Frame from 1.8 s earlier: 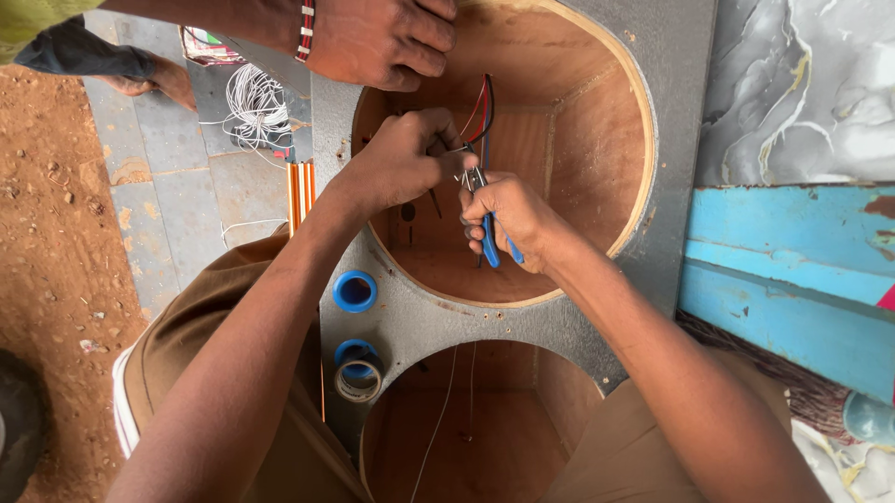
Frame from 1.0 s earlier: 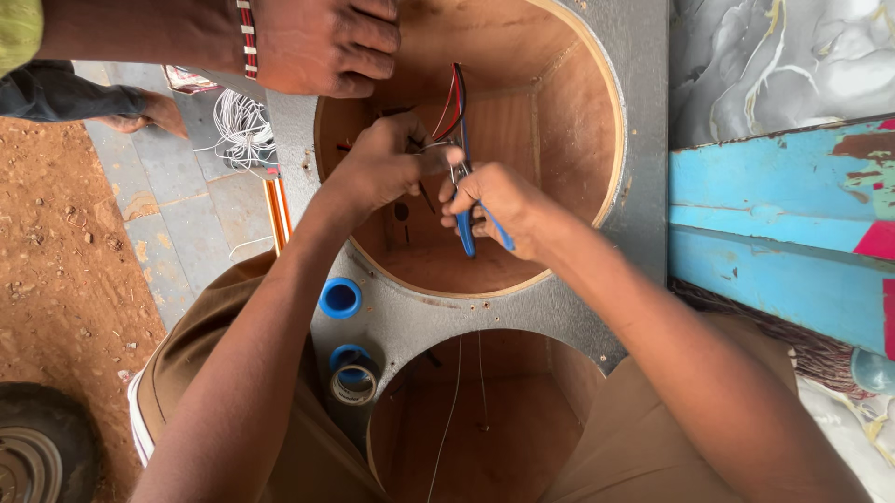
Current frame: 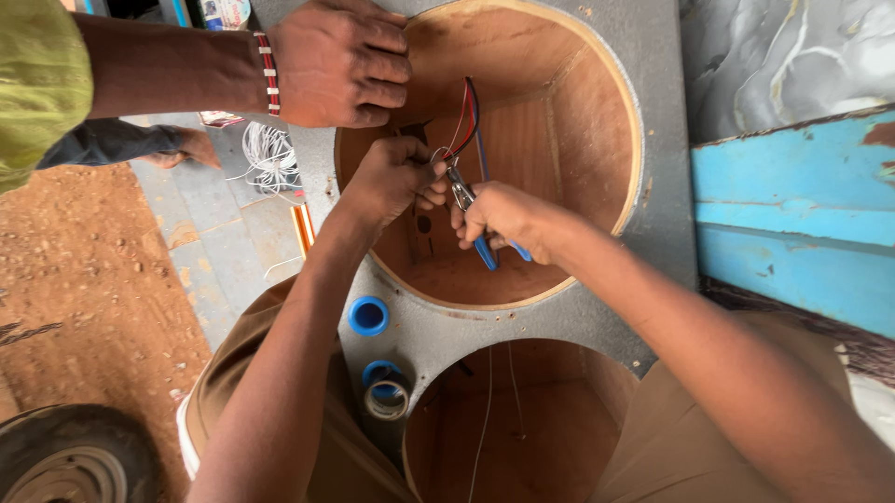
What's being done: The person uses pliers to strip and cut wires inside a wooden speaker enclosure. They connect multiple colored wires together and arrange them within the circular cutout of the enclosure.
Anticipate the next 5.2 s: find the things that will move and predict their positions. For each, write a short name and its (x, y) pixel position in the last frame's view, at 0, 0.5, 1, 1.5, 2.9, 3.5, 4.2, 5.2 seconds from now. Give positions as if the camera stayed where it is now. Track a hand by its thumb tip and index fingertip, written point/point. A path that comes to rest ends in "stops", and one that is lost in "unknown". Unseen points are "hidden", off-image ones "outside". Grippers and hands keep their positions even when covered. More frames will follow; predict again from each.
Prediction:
blue-handled wire stripping pliers: (473, 214) (473, 211) (478, 207) (486, 208) (491, 204) (490, 180) (509, 170) (494, 186)
pair of thin white wires: (441, 151) (441, 152) (440, 152) (442, 158) (440, 152) (448, 140) (461, 128) (459, 127)
red and black wire: (471, 120) (472, 118) (472, 116) (473, 114) (471, 113) (469, 107) (458, 102) (462, 101)
left hand: (444, 163)/(441, 170) (443, 164)/(442, 170) (443, 164)/(440, 172) (471, 179)/(429, 174) (475, 164)/(437, 165) (454, 143)/(457, 155) (470, 141)/(473, 144) (463, 139)/(464, 146)
right hand: (465, 234)/(460, 224) (467, 235)/(470, 221) (473, 233)/(482, 215) (475, 220)/(477, 211) (474, 213)/(486, 207) (487, 206)/(487, 191) (503, 194)/(497, 183) (486, 214)/(480, 192)

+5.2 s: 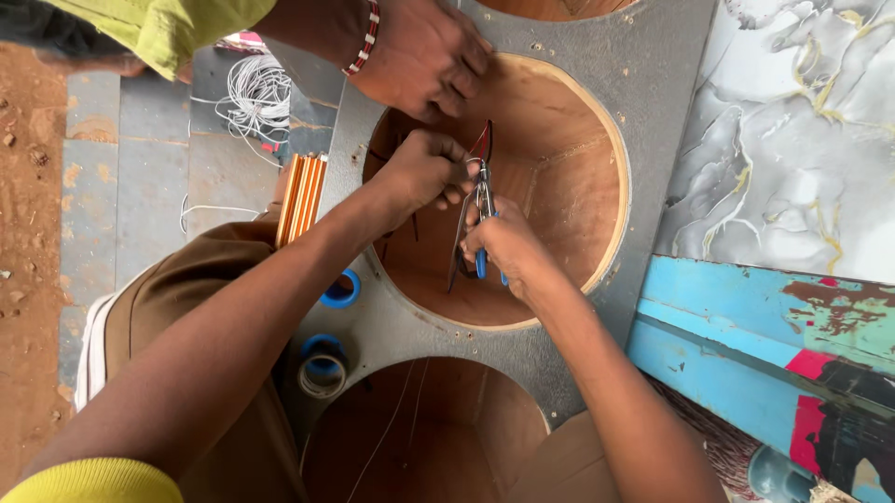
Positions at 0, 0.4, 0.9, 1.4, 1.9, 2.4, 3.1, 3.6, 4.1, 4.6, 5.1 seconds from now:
blue-handled wire stripping pliers: (485, 221) (479, 216) (479, 222) (476, 225) (474, 224) (472, 235) (533, 172) (517, 168) (503, 163) (509, 170) (517, 177)
pair of thin white wires: (474, 159) (466, 156) (457, 164) (457, 168) (456, 169) (467, 172) (479, 175) (478, 160) (467, 175) (469, 183) (475, 189)
red and black wire: (487, 140) (481, 137) (486, 141) (485, 142) (484, 142) (480, 146) (475, 151) (475, 148) (474, 146) (471, 152) (472, 154)
left hand: (473, 170)/(471, 176) (468, 163)/(464, 173) (487, 186)/(457, 171) (484, 192)/(451, 180) (485, 188)/(449, 185) (470, 173)/(460, 168) (489, 183)/(486, 184) (478, 177)/(475, 175) (469, 186)/(459, 190) (471, 198)/(463, 198) (479, 205)/(470, 204)
right hand: (468, 242)/(471, 221) (466, 242)/(471, 223) (468, 241)/(472, 228) (466, 244)/(469, 233) (462, 246)/(469, 234) (458, 246)/(470, 247) (472, 178)/(482, 165) unknown

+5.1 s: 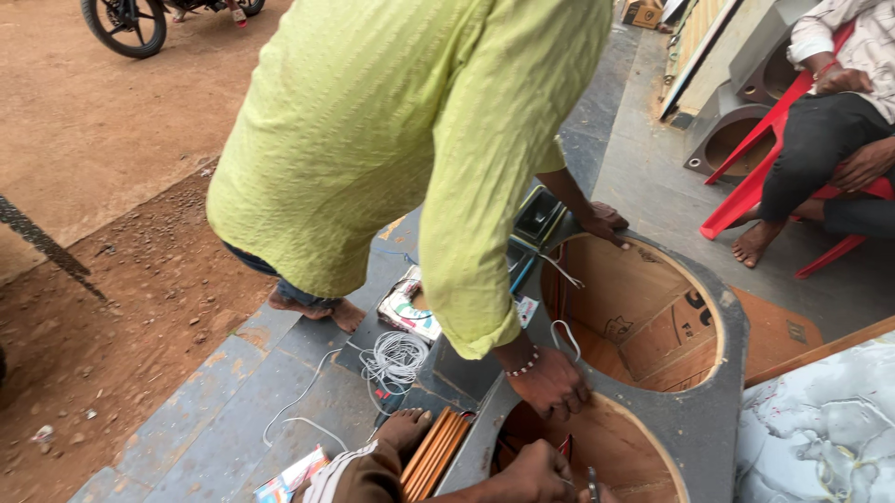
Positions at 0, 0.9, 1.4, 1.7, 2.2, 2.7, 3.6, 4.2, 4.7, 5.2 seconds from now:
pair of thin white wires: (565, 477) (574, 489) outside outside outside (561, 494) (567, 502) stops
left hand: (566, 492)/(558, 489) (574, 480)/(562, 483) (560, 493)/(560, 494) (571, 502)/(560, 495) (574, 501)/(559, 496) (572, 479)/(563, 488) outside/(545, 501) outside outside outside
right hand: (561, 477)/(570, 470) (569, 479)/(576, 479) (578, 500)/(583, 499) (581, 500)/(585, 500) (572, 495)/(575, 496) (570, 495)/(572, 496) (556, 499)/(563, 499) (564, 501)/(572, 502) stops

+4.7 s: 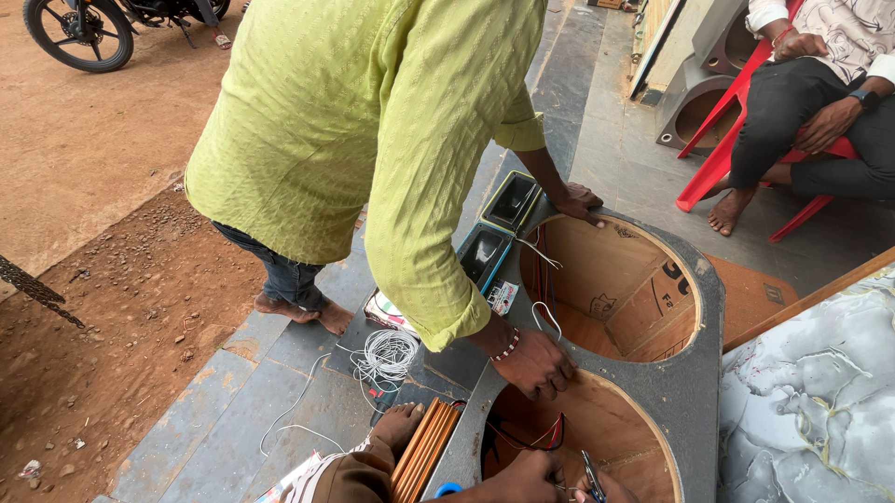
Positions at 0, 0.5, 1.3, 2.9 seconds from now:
blue-handled wire stripping pliers: (592, 481) (590, 481) (582, 488) (587, 457)
pair of thin white wires: (566, 489) (566, 489) hidden (477, 408)
left hand: (564, 495)/(551, 491) (566, 496)/(550, 488) (555, 492)/(547, 454) (445, 375)/(438, 363)
right hand: (564, 487)/(570, 487) (562, 486)/(571, 486) (563, 494)/(573, 502) (567, 465)/(575, 476)

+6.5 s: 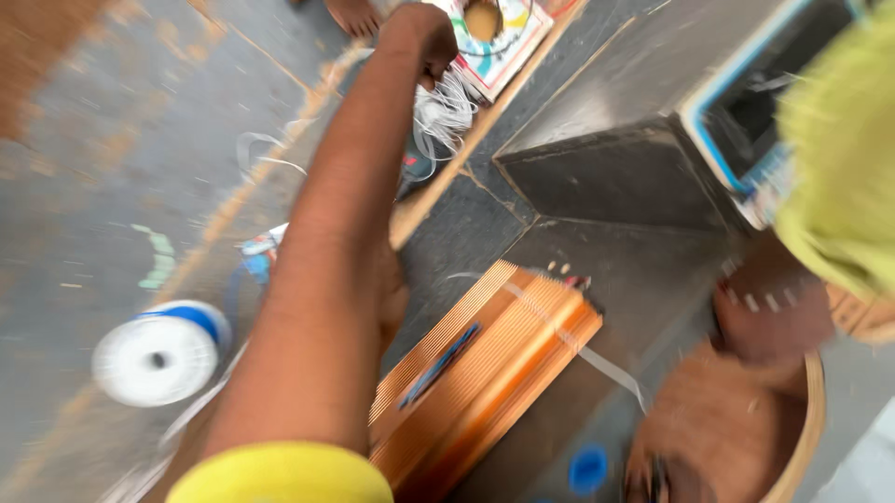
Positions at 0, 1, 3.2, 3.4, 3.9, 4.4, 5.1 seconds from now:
blue-handled wire stripping pliers: (657, 482) outside hidden outside outside outside outside
coil of white wire: (442, 109) (457, 220) (441, 135) stops
left hand: (441, 56)/(433, 53) (708, 225)/(733, 193) (630, 143)/(597, 133) (709, 281)/(691, 297) (642, 297)/(629, 291) (622, 278)/(625, 286) (626, 279)/(626, 288)
right hand: (642, 470)/(660, 456) outside outside outside outside outside (872, 501)/outside

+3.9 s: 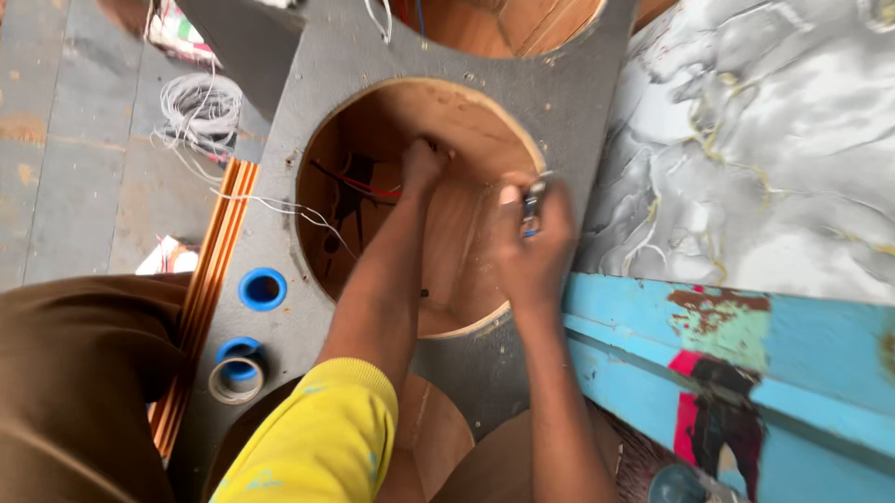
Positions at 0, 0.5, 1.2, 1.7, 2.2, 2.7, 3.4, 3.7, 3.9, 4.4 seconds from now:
blue-handled wire stripping pliers: (533, 210) (598, 197) (588, 184) (586, 178) (582, 179) (574, 176) stops
left hand: (449, 148)/(441, 151) (427, 142)/(432, 148) (435, 142)/(439, 150) (432, 150)/(436, 158) (434, 149)/(434, 155) (424, 155)/(425, 155) (408, 187)/(445, 166) (433, 146)/(434, 143) (433, 152)/(435, 154) (430, 155)/(429, 157)
right hand: (511, 196)/(512, 187) (574, 182)/(579, 172) (577, 183)/(602, 170) (573, 176)/(590, 168) (573, 169)/(599, 163) (562, 173)/(584, 164) stops

